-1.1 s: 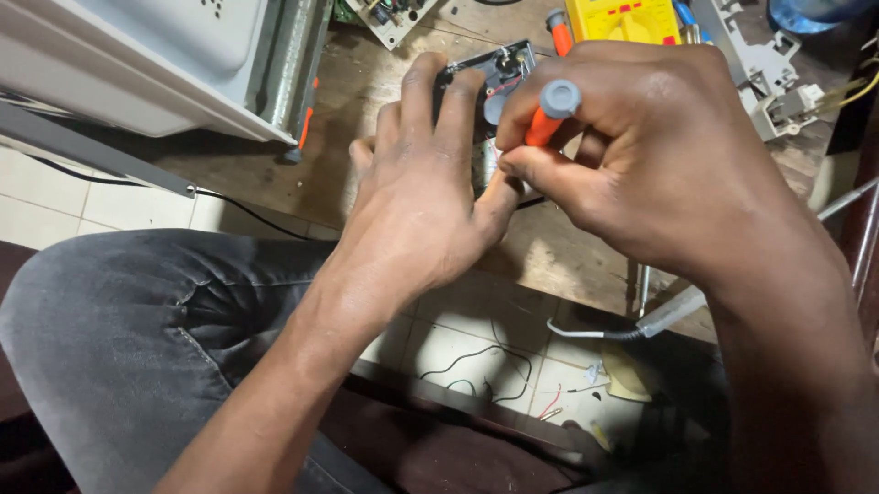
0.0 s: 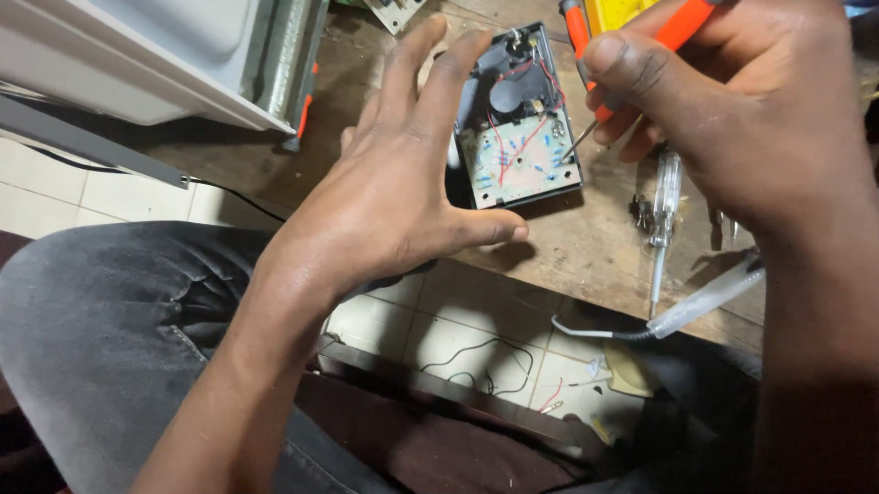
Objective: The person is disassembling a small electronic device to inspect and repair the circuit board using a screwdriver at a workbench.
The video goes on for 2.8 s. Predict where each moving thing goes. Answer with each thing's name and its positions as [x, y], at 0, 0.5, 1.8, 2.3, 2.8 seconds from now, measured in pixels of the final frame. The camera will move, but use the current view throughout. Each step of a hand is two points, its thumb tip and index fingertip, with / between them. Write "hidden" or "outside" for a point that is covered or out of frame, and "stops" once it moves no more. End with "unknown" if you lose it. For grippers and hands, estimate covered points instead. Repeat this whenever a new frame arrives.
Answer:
orange-handled screwdriver: [648, 58] [642, 78] [607, 80] [601, 84] [602, 75]
left hand: [522, 235]/[481, 36] [554, 229]/[486, 43] [541, 230]/[475, 34] [544, 231]/[480, 36] [545, 233]/[466, 15]
right hand: [596, 41]/[603, 80] [609, 42]/[607, 59] [578, 38]/[573, 68] [574, 48]/[569, 76] [569, 50]/[575, 60]

